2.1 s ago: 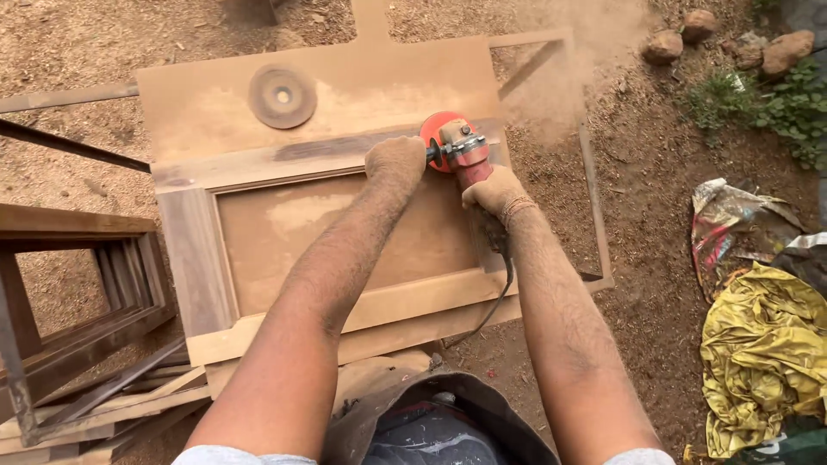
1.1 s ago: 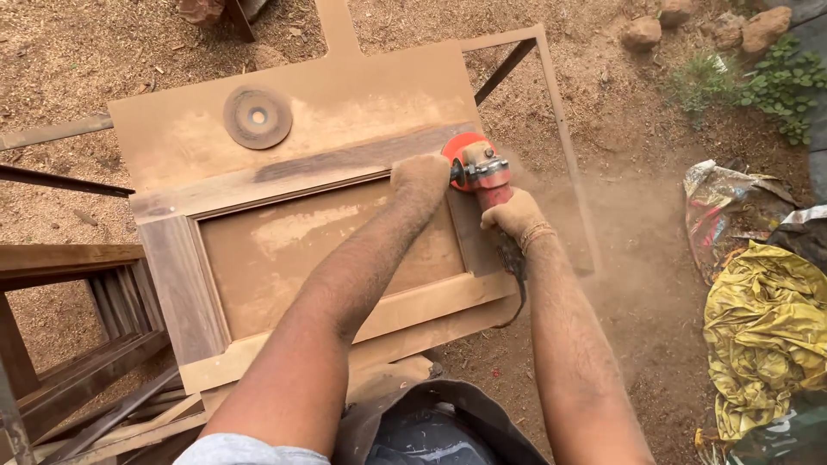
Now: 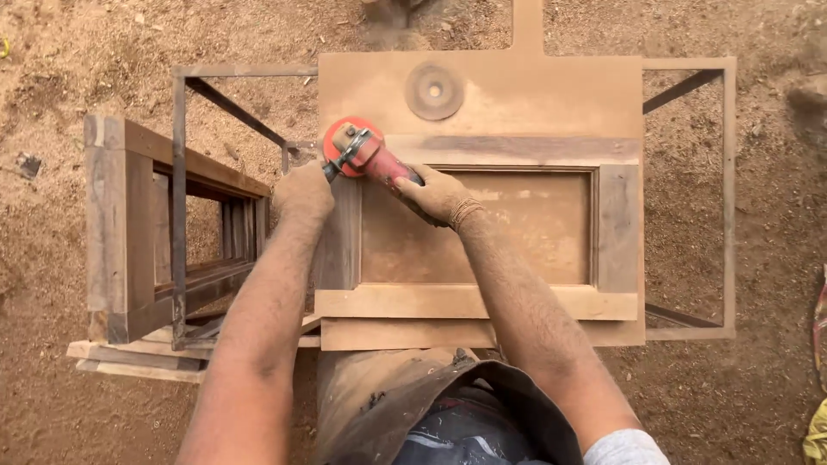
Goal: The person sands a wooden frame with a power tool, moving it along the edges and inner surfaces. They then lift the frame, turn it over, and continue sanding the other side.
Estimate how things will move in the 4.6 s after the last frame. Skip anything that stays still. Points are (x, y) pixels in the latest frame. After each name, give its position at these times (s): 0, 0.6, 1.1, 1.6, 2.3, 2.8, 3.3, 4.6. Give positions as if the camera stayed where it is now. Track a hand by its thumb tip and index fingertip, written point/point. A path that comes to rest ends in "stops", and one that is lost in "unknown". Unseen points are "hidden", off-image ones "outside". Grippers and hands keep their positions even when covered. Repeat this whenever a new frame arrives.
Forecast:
red angle grinder with orange sanding disc: (376, 160) (573, 189) (566, 204) (574, 187) (661, 193) (645, 249) (666, 182) (655, 260)
left hand: (321, 184)/(318, 175) (506, 168)/(505, 170) (502, 189)/(499, 188) (507, 167)/(506, 169) (596, 174)/(595, 169) (587, 223)/(584, 218) (600, 167)/(599, 164) (591, 238)/(590, 232)
right hand: (396, 180)/(406, 166) (583, 216)/(586, 205) (582, 233)/(580, 219) (586, 216)/(582, 205) (673, 221)/(660, 214) (654, 275)/(648, 259) (678, 211)/(663, 204) (665, 285)/(652, 269)

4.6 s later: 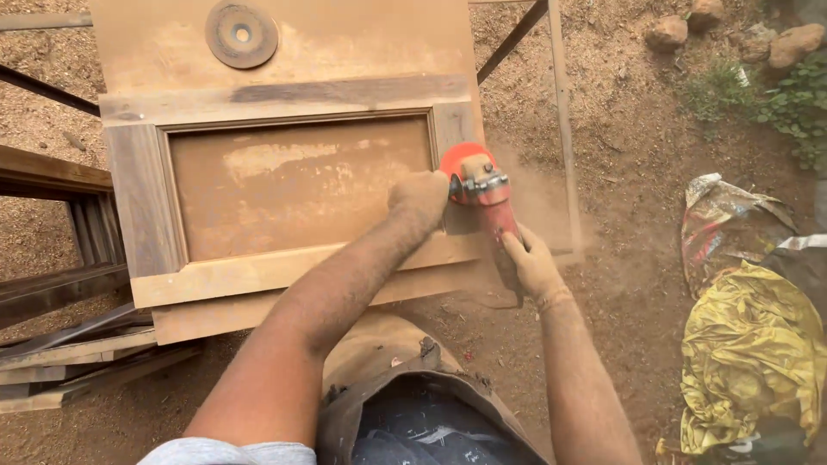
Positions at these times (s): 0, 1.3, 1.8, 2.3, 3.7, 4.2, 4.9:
red angle grinder with orange sanding disc: (495, 212) hidden hidden (565, 383) hidden hidden (546, 332)
rectangular wooden frame: (302, 186) (302, 186) (312, 192) (293, 165) (309, 157) (258, 158) (258, 158)
left hand: (432, 197)/(433, 192) (406, 303)/(430, 268) (319, 256)/(327, 217) (250, 157)/(261, 128) (344, 214)/(342, 205) (312, 185)/(301, 126) (377, 301)/(384, 269)

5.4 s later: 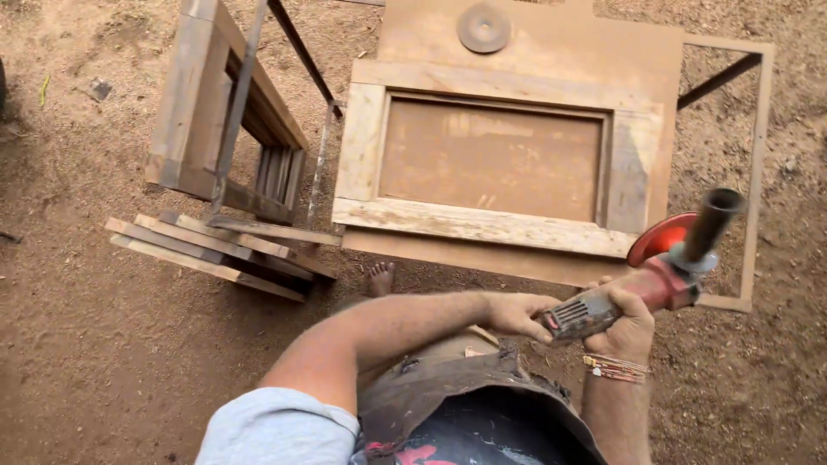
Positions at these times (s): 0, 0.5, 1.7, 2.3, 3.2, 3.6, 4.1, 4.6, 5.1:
red angle grinder with orange sanding disc: (646, 287) (412, 234) (410, 220) (403, 185) (407, 233) (459, 241) (564, 259) (434, 234) (406, 147)
left hand: (548, 345)/(568, 323) (350, 252)/(346, 243) (357, 249)/(356, 242) (352, 203)/(351, 200) (358, 262)/(355, 256) (407, 262)/(404, 257) (506, 239)/(506, 238) (379, 240)/(379, 240) (353, 156)/(356, 158)
right hand: (614, 290)/(611, 281) (418, 270)/(433, 246) (421, 252)/(428, 227) (415, 217)/(421, 197) (418, 259)/(425, 236) (468, 275)/(475, 250) (554, 291)/(563, 278) (438, 268)/(447, 249) (401, 141)/(418, 149)

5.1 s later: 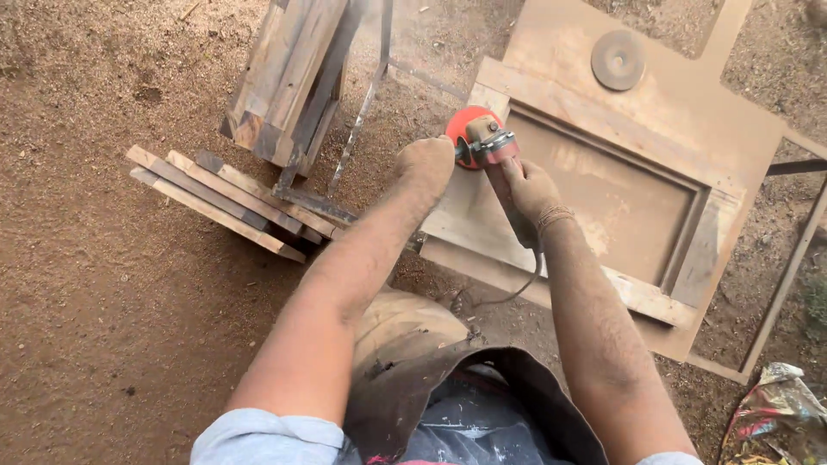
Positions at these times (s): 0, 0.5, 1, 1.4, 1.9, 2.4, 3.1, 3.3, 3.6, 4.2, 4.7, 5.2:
red angle grinder with orange sanding disc: (501, 165) (516, 120) (506, 141) (487, 133) (562, 142) (633, 185) (506, 112) (489, 113) (518, 128) (503, 123) (588, 167) (641, 199)
left hand: (440, 152)/(438, 153) (455, 116)/(454, 108) (443, 135)/(443, 130) (425, 135)/(422, 132) (504, 126)/(501, 125) (581, 154)/(581, 154) (444, 115)/(440, 114) (429, 126)/(424, 125) (457, 142)/(450, 140) (446, 127)/(443, 129) (525, 153)/(524, 154) (591, 171)/(590, 171)
right hand: (504, 160)/(507, 168) (523, 112)/(525, 131) (510, 129)/(512, 143) (493, 123)/(497, 137) (570, 132)/(565, 150) (643, 179)/(627, 192) (513, 97)/(513, 113) (496, 103)/(500, 117) (525, 127)/(523, 137) (511, 114)/(511, 128) (590, 158)/(582, 170) (652, 193)/(636, 208)

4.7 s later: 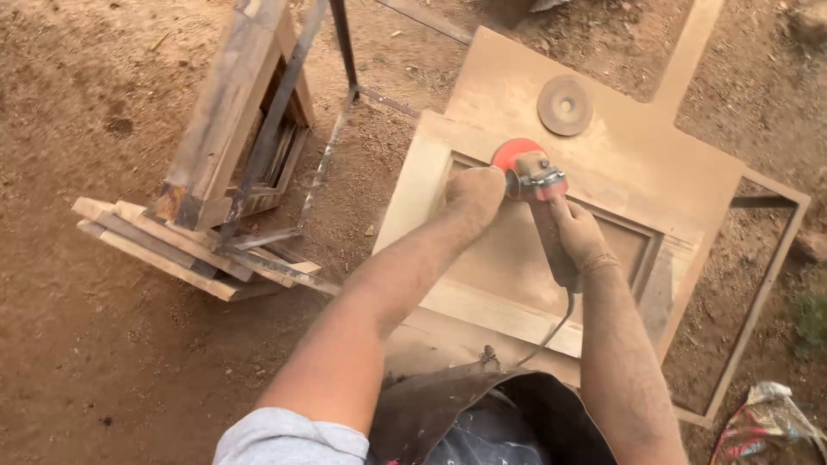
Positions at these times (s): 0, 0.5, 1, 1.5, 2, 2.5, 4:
red angle grinder with orange sanding disc: (549, 201) (608, 230) (667, 269) (538, 190) (581, 208) (658, 285) (652, 297)
left hand: (485, 187)/(486, 187) (555, 203)/(555, 202) (619, 234)/(619, 232) (477, 177)/(472, 180) (525, 184)/(520, 186) (612, 258)/(614, 249) (607, 273)/(604, 267)
right hand: (549, 196)/(546, 202) (618, 225)/(606, 235) (679, 264)/(657, 269) (552, 189)/(545, 197) (598, 219)/(590, 218) (668, 291)/(653, 290) (669, 306)/(652, 301)

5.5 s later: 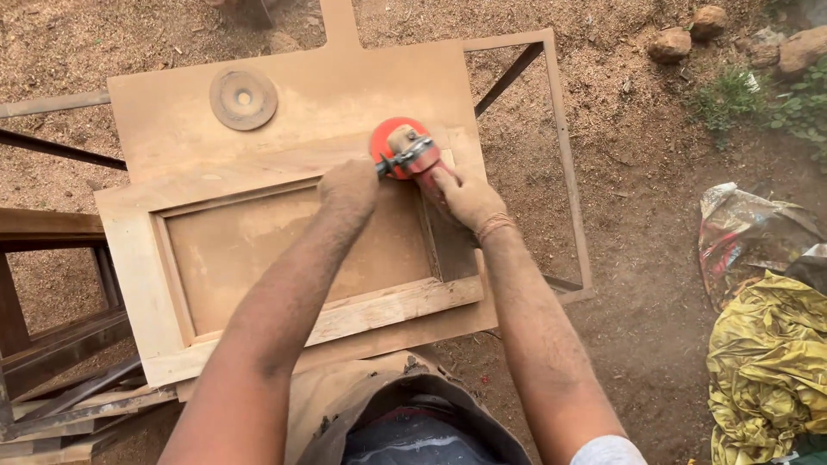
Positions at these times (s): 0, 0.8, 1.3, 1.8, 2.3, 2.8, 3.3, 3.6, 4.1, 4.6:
red angle grinder with orange sanding disc: (428, 171) (475, 206) (459, 165) (464, 165) (487, 227) (491, 252) (480, 245) (475, 308) (306, 331) (265, 338)
left hand: (366, 180)/(365, 183) (416, 212)/(414, 208) (397, 174)/(397, 172) (402, 173)/(402, 171) (426, 227)/(423, 222) (431, 249)/(429, 243) (419, 246)/(419, 243) (415, 303)/(416, 298) (252, 350)/(256, 347) (213, 371)/(212, 362)
right hand: (437, 174)/(442, 173) (488, 208)/(489, 207) (469, 166)/(470, 182) (475, 168)/(476, 172) (496, 228)/(495, 225) (499, 251)/(501, 246) (488, 249)/(488, 246) (486, 313)/(486, 308) (305, 342)/(325, 323) (278, 352)/(298, 336)

